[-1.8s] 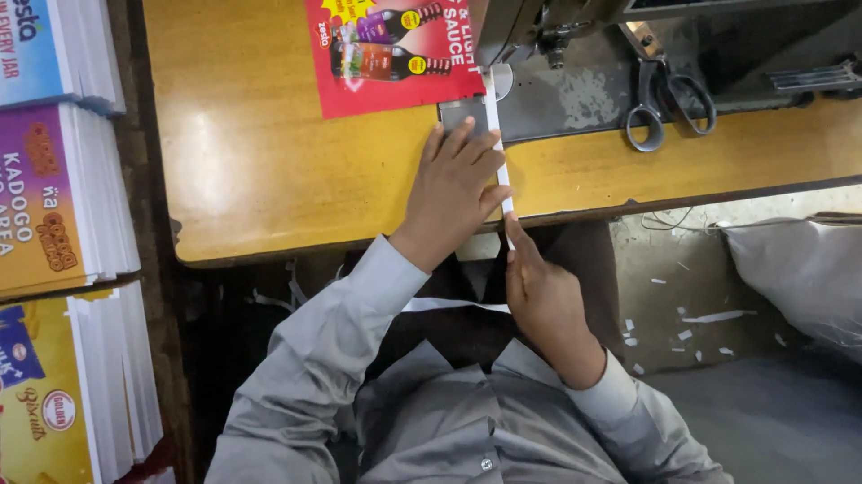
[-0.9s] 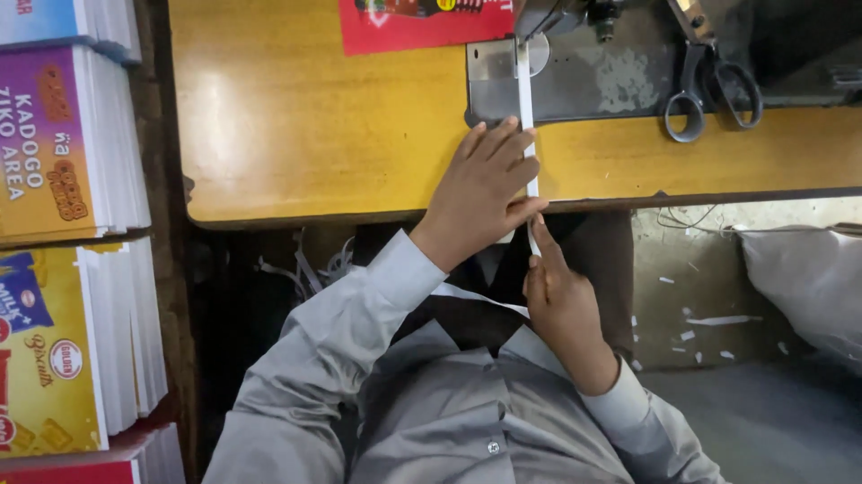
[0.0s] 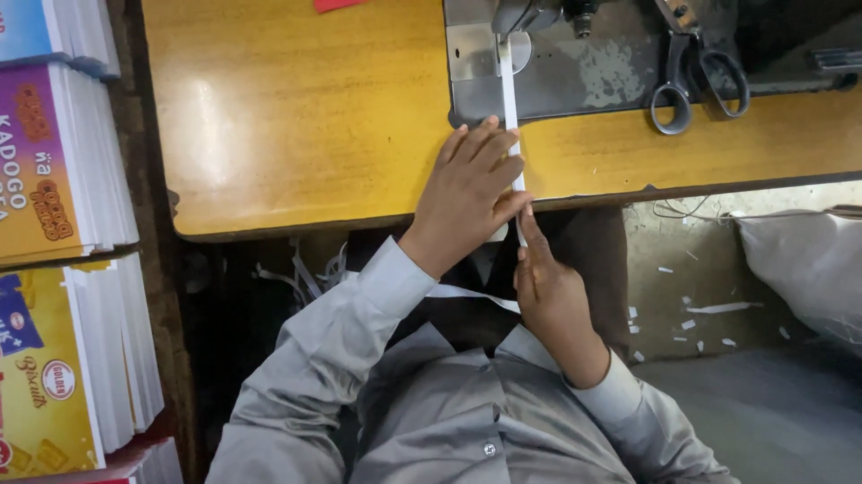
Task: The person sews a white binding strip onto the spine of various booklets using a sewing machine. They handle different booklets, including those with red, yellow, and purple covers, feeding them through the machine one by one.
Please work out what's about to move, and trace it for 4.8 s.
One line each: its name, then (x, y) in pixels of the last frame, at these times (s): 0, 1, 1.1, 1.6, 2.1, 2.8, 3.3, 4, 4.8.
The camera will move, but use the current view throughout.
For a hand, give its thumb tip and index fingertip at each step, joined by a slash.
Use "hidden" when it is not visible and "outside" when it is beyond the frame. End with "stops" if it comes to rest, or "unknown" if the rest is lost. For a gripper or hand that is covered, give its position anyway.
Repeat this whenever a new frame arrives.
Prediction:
white binding strip: (516, 155) (519, 150) (521, 152) (526, 164) (536, 187) (519, 172) (524, 170) (517, 173) (512, 150)
left hand: (535, 194)/(523, 166) (523, 179)/(529, 157) (525, 183)/(527, 162) (524, 186)/(531, 163) (519, 184)/(542, 156) (505, 159)/(528, 142) (508, 131)/(523, 125) (497, 141)/(511, 131) (525, 202)/(518, 185)
right hand: (525, 254)/(520, 209) (523, 251)/(527, 202) (524, 255)/(529, 205) (532, 262)/(533, 211) (552, 254)/(545, 205) (535, 263)/(526, 209) (546, 259)/(535, 207) (534, 263)/(527, 212) (524, 255)/(515, 212)

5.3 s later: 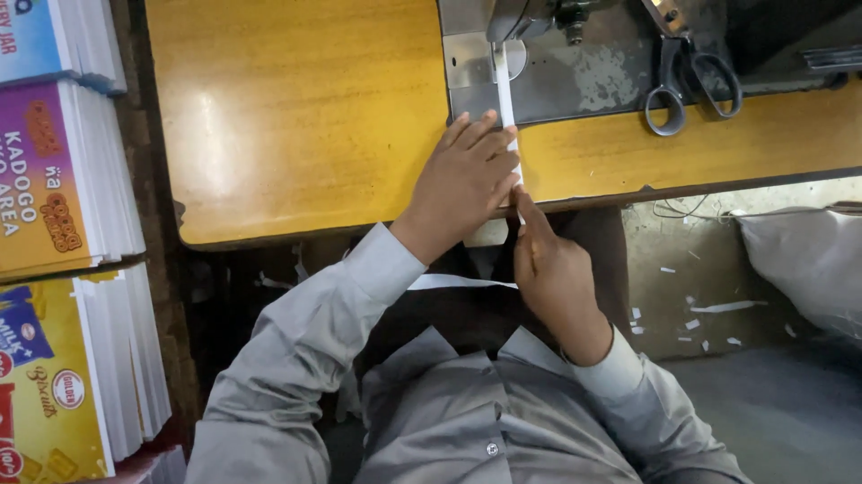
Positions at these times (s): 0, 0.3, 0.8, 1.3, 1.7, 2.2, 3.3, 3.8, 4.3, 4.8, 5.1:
white binding strip: (512, 141) (514, 137) (513, 120) (506, 181) (496, 148) (489, 159) (501, 124) (495, 118) (496, 128) (499, 96) (521, 188)
black-handled scissors: (683, 59) (683, 59) (683, 59) (683, 59) (693, 59) (685, 75) (650, 73) (664, 66) (679, 59) (697, 51) (697, 51)
left hand: (525, 175)/(519, 160) (524, 146)/(516, 131) (525, 126)/(514, 108) (474, 32)/(469, 24) outside outside outside outside outside (508, 138)/(486, 125) (535, 294)/(533, 303)
right hand: (525, 235)/(517, 193) (529, 212)/(519, 173) (525, 183)/(518, 154) (572, 190)/(572, 158) (661, 78)/(676, 47) (666, 100)/(700, 64) (691, 58)/(691, 49) unknown

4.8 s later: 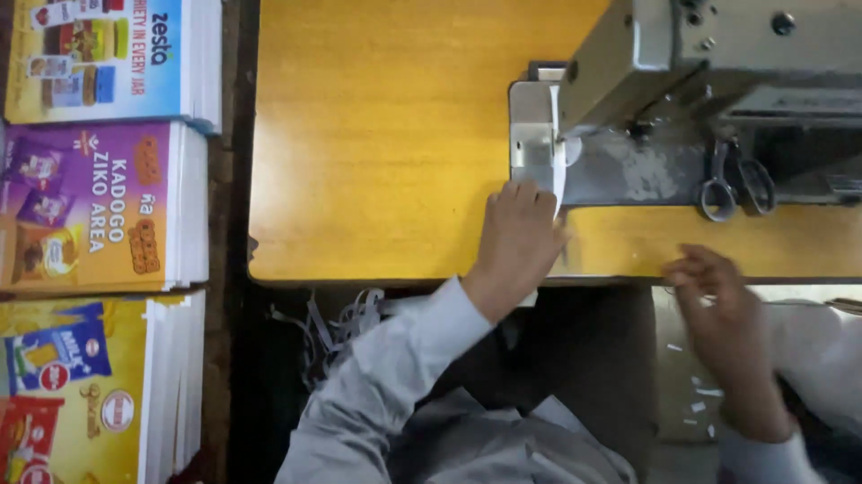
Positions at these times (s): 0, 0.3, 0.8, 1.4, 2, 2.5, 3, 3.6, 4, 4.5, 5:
white binding strip: (559, 188) (572, 271) (570, 249) (567, 229) (570, 243) (566, 243) (565, 249) (565, 240) (565, 239) (568, 238) (570, 243)
left hand: (568, 227)/(546, 212) (582, 374)/(578, 382) (553, 273)/(542, 247) (579, 240)/(574, 197) (588, 259)/(578, 218) (582, 250)/(574, 211) (576, 266)/(568, 239) (587, 280)/(571, 249) (570, 257)/(566, 228) (576, 230)/(569, 202) (567, 223)/(565, 191)
right hand: (674, 277)/(682, 250) (588, 300)/(585, 258) (579, 306)/(584, 264) (568, 307)/(576, 270) (579, 334)/(579, 289) (572, 331)/(577, 288) (567, 336)/(570, 297) (573, 336)/(567, 293) (573, 321)/(574, 280) (575, 304)/(577, 267) (573, 321)/(572, 282)

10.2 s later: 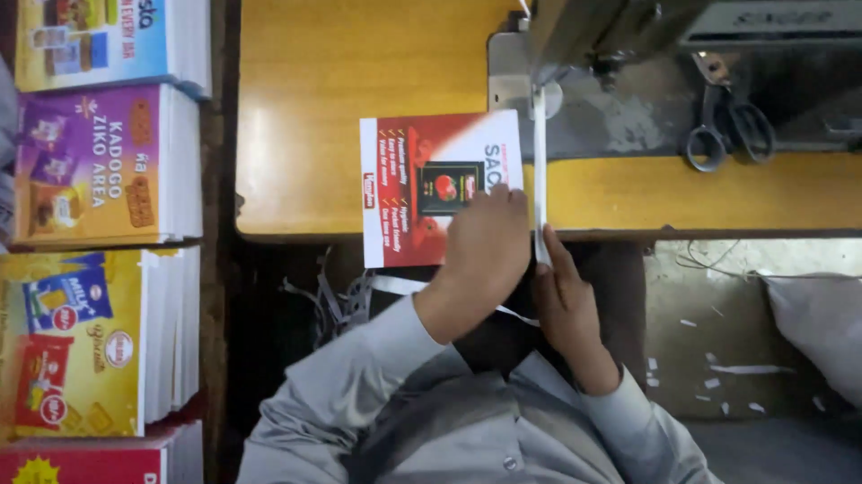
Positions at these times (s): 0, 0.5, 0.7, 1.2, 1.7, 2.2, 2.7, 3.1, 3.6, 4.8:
red and white sachet booklet: (442, 188) (462, 200) (463, 200) (462, 190) (463, 189) (460, 179) (465, 168) (468, 168) (469, 168) (463, 163)
left hand: (524, 228)/(513, 211) (551, 235)/(527, 224) (531, 218)/(530, 188) (532, 203)/(537, 170) (549, 218)/(544, 174) (549, 205)/(540, 165) (548, 191)/(543, 150) (546, 190)/(548, 147) (549, 191)/(549, 144) (548, 223)/(544, 185)
right hand: (545, 262)/(550, 222) (565, 262)/(550, 226) (549, 264)/(549, 224) (544, 271)/(549, 230) (540, 281)/(541, 240) (538, 275)/(538, 234) (541, 263)/(544, 217) (545, 263)/(552, 224) (541, 267)/(556, 223) (544, 276)/(540, 235)

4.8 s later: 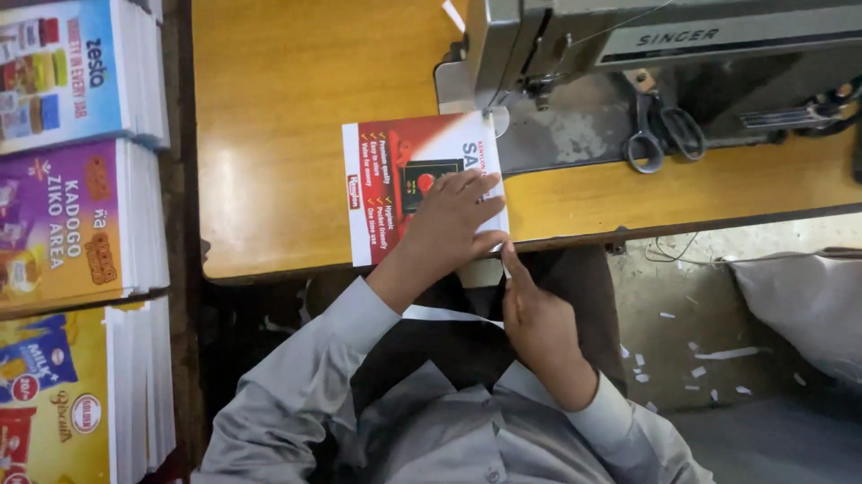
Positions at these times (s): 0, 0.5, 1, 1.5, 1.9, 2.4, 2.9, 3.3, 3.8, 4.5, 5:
white binding strip: (501, 195) (495, 187) (490, 179) (489, 155) (486, 148) (495, 218) (499, 201) (499, 199) (499, 207) (506, 222) (508, 228)
red and white sachet booklet: (424, 188) (419, 174) (411, 140) (410, 111) (405, 106) (403, 110) (411, 109) stops
blue and yellow Zesta booklet: (51, 73) (51, 73) (51, 73) (51, 73) (51, 73) (51, 73) (51, 73) (58, 72) (182, 108) (428, 248) (432, 255)
left hand: (512, 237)/(505, 201) (494, 232)/(501, 214) (483, 194)/(495, 185) (476, 164)/(486, 155) (482, 171)/(492, 157) (491, 189)/(491, 178) (166, 91)/(113, 77) (112, 116)/(105, 112) (194, 99)/(186, 99) (525, 321)/(505, 267) (502, 241)/(502, 215)
right hand: (514, 288)/(506, 249) (509, 272)/(500, 234) (505, 234)/(494, 202) (499, 196)/(489, 172) (502, 189)/(495, 176) (511, 286)/(502, 247) (519, 291)/(514, 255) (517, 289)/(515, 254) (512, 289)/(510, 253) (527, 282)/(517, 249) (522, 289)/(516, 251)

